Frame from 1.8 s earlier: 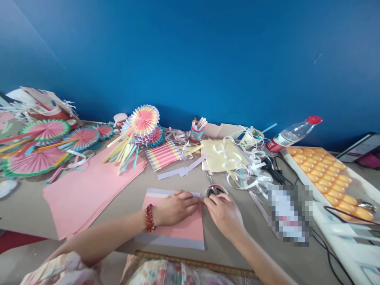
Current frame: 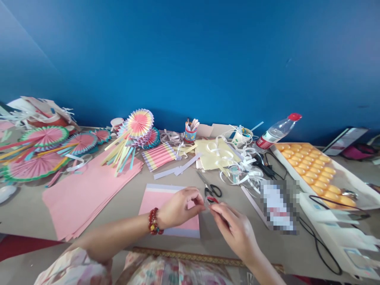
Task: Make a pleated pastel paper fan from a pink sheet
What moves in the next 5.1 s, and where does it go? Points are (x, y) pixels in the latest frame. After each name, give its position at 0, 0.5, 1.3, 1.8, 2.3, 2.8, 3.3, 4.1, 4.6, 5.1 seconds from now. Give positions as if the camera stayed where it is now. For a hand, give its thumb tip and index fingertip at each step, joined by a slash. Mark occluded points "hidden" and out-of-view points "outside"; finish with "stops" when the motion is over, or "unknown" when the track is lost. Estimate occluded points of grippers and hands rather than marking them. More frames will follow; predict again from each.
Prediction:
double-sided tape roll: (216, 203) (213, 213) (211, 217) stops
left hand: (207, 206)/(203, 209) (168, 198)/(164, 202) (136, 216)/(134, 224) (135, 219)/(135, 226) (135, 220)/(136, 226) (135, 220)/(135, 226) (135, 220)/(135, 225) (135, 220)/(135, 225) (135, 221)/(136, 224) (135, 220)/(133, 223)
right hand: (217, 212)/(211, 211) (214, 217)/(209, 217) (209, 226)/(204, 229) (207, 227)/(204, 232) (205, 226)/(204, 232) (203, 223)/(205, 230) (203, 223)/(204, 230) (207, 228)/(203, 231) stops

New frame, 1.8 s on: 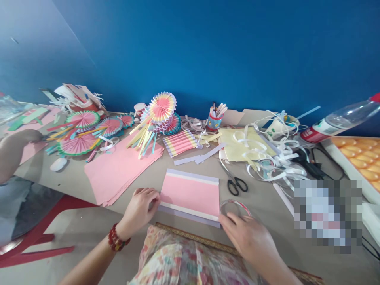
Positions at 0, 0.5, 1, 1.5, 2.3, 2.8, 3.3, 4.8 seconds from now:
right hand: (229, 219)/(225, 224) (227, 218)/(225, 224) (225, 214)/(227, 222) (226, 215)/(225, 222) (228, 220)/(224, 222) (228, 220)/(224, 222) (229, 220)/(225, 223) (225, 215)/(222, 216)

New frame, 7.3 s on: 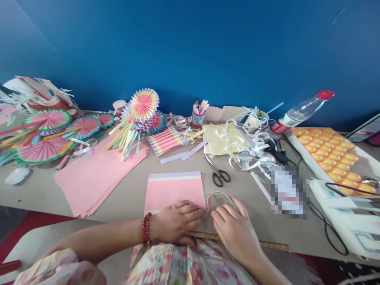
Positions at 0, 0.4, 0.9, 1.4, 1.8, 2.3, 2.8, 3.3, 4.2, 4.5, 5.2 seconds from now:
pink sheet with lavender borders: (175, 195) (175, 195) (175, 195) (175, 195) (175, 195) (183, 192) (182, 191) (183, 192) (190, 193) (190, 193) (186, 187)
double-sided tape roll: (220, 203) (221, 204) (221, 204) (250, 201) (247, 173) (239, 167) stops
lavender paper strip: (172, 158) (172, 158) (172, 158) (172, 158) (172, 158) (172, 158) (172, 158) (172, 158) (178, 164) (181, 171) (173, 160)
left hand: (196, 250)/(203, 221) (196, 250)/(205, 218) (195, 249)/(207, 216) (196, 248)/(208, 218) (198, 246)/(215, 220) (199, 245)/(213, 219) (159, 192)/(162, 171) (162, 194)/(162, 172) (170, 175)/(167, 167) (168, 171)/(167, 169) (165, 165)/(159, 170)
right hand: (216, 215)/(215, 221) (215, 216)/(215, 224) (217, 216)/(213, 219) (257, 212)/(254, 208) (248, 180)/(243, 177) (212, 187)/(204, 175) (205, 188)/(196, 174) (200, 194)/(200, 172) (197, 182)/(195, 169) (194, 178)/(193, 172) (190, 163)/(187, 159)

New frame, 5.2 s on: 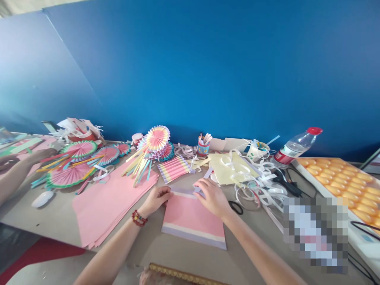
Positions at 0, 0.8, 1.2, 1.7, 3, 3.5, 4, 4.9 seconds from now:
pink sheet with lavender borders: (194, 218) (196, 224) (195, 224) (197, 225) (196, 223) (192, 209) (189, 221) (196, 236)
white tape backing strip: (184, 196) (177, 202) (177, 203) (177, 205) (178, 204) (209, 189) (279, 173) hidden
left hand: (173, 193)/(167, 198) (176, 199)/(178, 202) (176, 199)/(176, 204) (175, 200)/(177, 203) (175, 201)/(175, 205) (169, 189)/(165, 195) (169, 194)/(165, 198) (166, 213)/(169, 211)
right hand: (197, 191)/(194, 187) (179, 198)/(179, 198) (180, 199)/(178, 199) (179, 199)/(180, 201) (180, 199)/(180, 202) (228, 182)/(228, 186) (283, 172)/(282, 173) (214, 154)/(209, 154)

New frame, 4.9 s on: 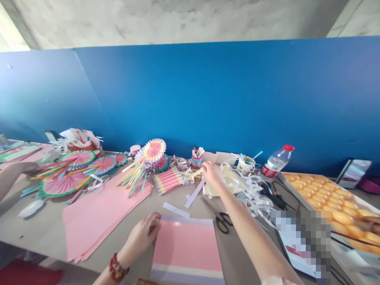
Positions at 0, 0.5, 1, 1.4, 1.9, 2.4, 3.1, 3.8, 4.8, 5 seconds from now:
yellow paper strip: (197, 173) (194, 183) (191, 202) (185, 216) (184, 223) stops
left hand: (158, 224)/(161, 223) (174, 198)/(173, 182) (170, 200)/(168, 203) (163, 211)/(161, 214) (163, 217)/(161, 220) stops
right hand: (206, 167)/(202, 166) (213, 182)/(208, 182) (214, 197)/(212, 196) (208, 216)/(205, 216) (206, 221)/(202, 222) (206, 222)/(202, 223) (206, 223)/(201, 224) (207, 223)/(200, 222) (206, 223)/(196, 216) (206, 223)/(197, 215)

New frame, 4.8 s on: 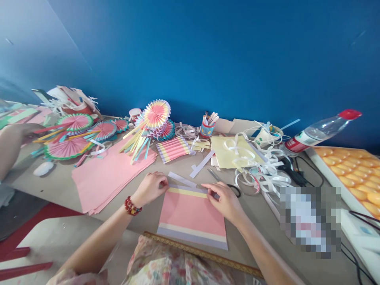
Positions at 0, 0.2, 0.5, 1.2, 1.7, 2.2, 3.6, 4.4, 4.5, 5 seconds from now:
left hand: (168, 185)/(166, 188) (168, 185)/(166, 188) (167, 185)/(165, 188) (167, 184)/(166, 187) (168, 185)/(166, 188) (168, 185)/(166, 188) (169, 185)/(166, 187) (167, 185)/(166, 185) (167, 185)/(166, 185) (172, 198)/(177, 191)
right hand: (211, 193)/(202, 187) (211, 193)/(203, 185) (212, 193)/(203, 186) (212, 193)/(204, 187) (212, 193)/(204, 187) (212, 194)/(204, 187) (212, 193)/(204, 187) (212, 194)/(206, 192) (212, 194)/(206, 193) (212, 201)/(201, 197)

